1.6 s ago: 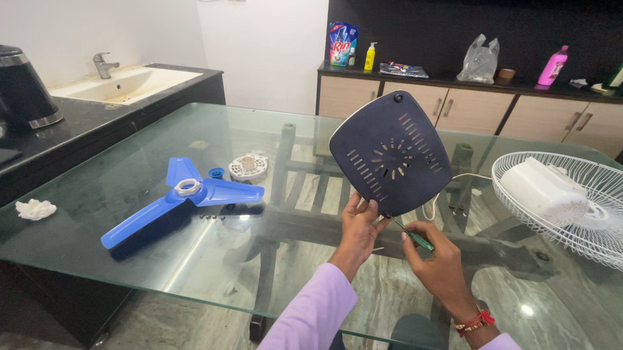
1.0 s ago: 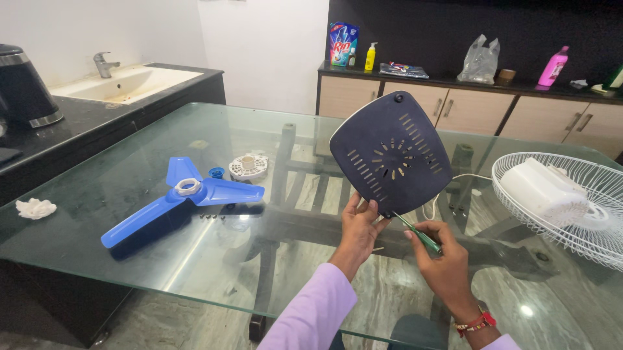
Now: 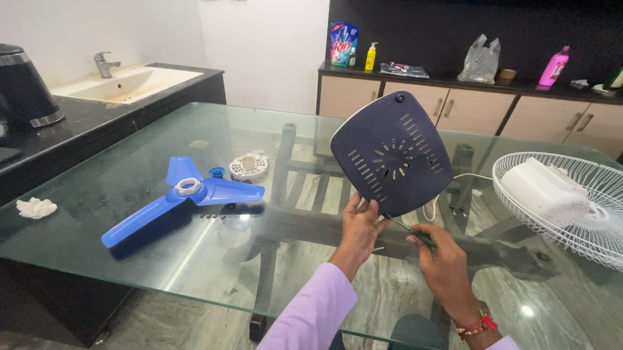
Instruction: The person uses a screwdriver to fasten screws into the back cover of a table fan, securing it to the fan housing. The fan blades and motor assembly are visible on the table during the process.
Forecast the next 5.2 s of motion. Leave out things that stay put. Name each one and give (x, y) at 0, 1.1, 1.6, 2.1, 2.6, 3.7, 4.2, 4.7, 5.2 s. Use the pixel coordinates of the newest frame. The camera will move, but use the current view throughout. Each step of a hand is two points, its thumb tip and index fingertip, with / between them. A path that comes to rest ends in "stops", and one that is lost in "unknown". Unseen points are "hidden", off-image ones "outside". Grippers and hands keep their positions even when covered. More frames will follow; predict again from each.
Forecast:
green screwdriver: (418, 234) (406, 230) (409, 231) (405, 232) (411, 234) (406, 228) (409, 230) (404, 227) (465, 250)
right hand: (418, 238)/(415, 226) (402, 235)/(406, 222) (403, 231)/(411, 228) (402, 237)/(404, 227) (401, 232)/(408, 225) (403, 234)/(407, 223) (405, 235)/(412, 225) (413, 238)/(409, 225) (456, 250)/(466, 246)

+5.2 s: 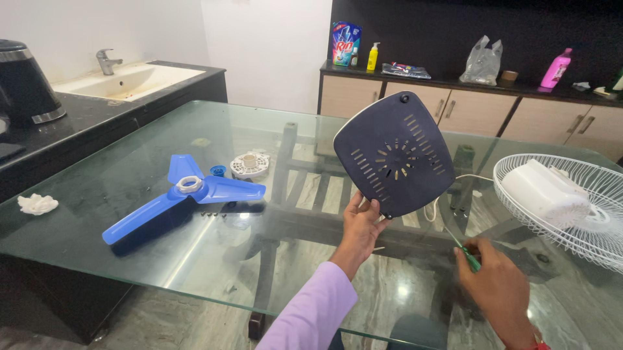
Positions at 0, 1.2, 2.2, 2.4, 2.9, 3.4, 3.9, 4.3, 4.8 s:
green screwdriver: (466, 253) (477, 270) stops
small black rubber foot: (388, 216) (390, 215) (391, 216) (391, 216) (392, 218) (399, 214) (416, 207) (465, 202) hidden
right hand: (458, 252)/(468, 249) (394, 216)/(400, 204) (388, 221)/(396, 212) (388, 222)/(396, 212) (388, 223)/(397, 213) (395, 218)/(405, 209) (411, 211)/(415, 197) (466, 209)/(468, 197) (477, 232)/(482, 225)

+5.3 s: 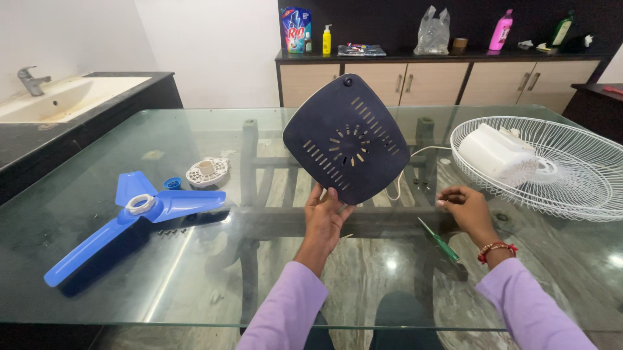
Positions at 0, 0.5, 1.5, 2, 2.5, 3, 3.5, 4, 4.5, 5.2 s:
right hand: (440, 203)/(442, 195) (457, 194)/(462, 186) (440, 206)/(445, 202) (442, 187)/(444, 186) (433, 188)/(437, 185) (440, 191)/(445, 187) stops

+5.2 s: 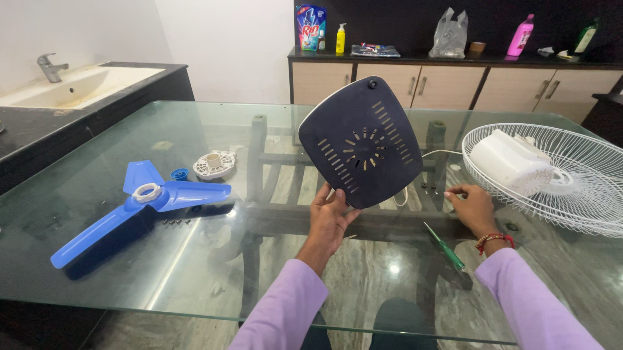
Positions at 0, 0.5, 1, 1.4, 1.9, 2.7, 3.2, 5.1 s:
right hand: (447, 194)/(451, 190) (459, 198)/(461, 191) (456, 202)/(460, 193) (457, 192)/(458, 185) (458, 193)/(456, 187) (460, 198)/(449, 189) (461, 201)/(445, 187) unknown

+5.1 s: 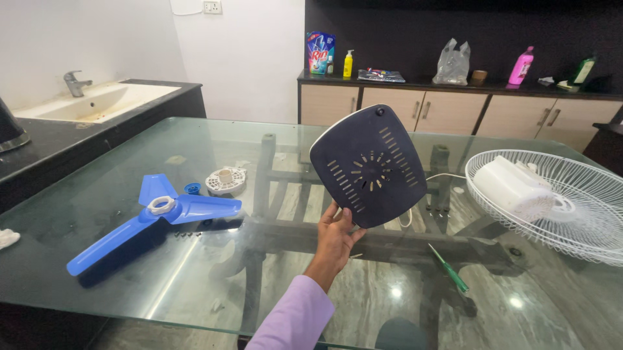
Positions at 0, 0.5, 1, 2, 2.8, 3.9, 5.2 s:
table fan base with dark vented cover: (369, 166) (368, 167) (374, 165) (376, 181) (372, 201) (375, 208) (375, 208)
green screwdriver: (449, 268) (449, 268) (449, 268) (449, 268) (449, 268) (449, 268) (374, 193)
left hand: (349, 208)/(346, 192) (350, 207)/(349, 193) (354, 206)/(352, 193) (354, 206)/(350, 193) (329, 195)/(317, 178) (305, 197)/(308, 187) (301, 192)/(304, 194)

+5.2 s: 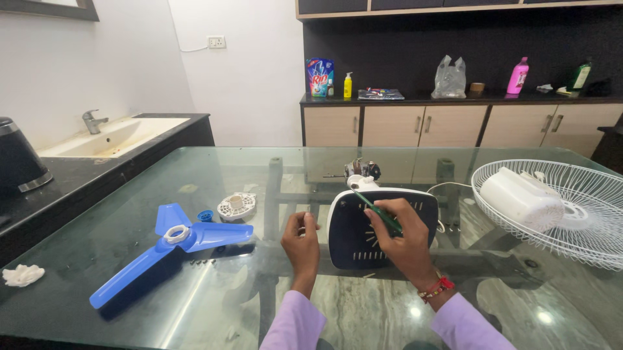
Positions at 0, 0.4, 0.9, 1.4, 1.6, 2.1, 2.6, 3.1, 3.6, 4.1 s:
green screwdriver: (380, 213) (378, 232) (370, 233) (373, 233) (371, 232) (371, 231) (353, 216) (364, 220) (361, 218) (366, 221)
left hand: (308, 214)/(311, 216) (305, 214)/(308, 213) (312, 215)/(318, 203) (342, 218)/(334, 194) stops
right hand: (370, 214)/(377, 204) (367, 235)/(374, 225) (363, 239)/(369, 224) (365, 237)/(371, 224) (364, 238)/(371, 224) (362, 236)/(367, 221) (363, 236)/(353, 218) (360, 225)/(365, 215) (357, 221)/(364, 215) (359, 220)/(367, 217)

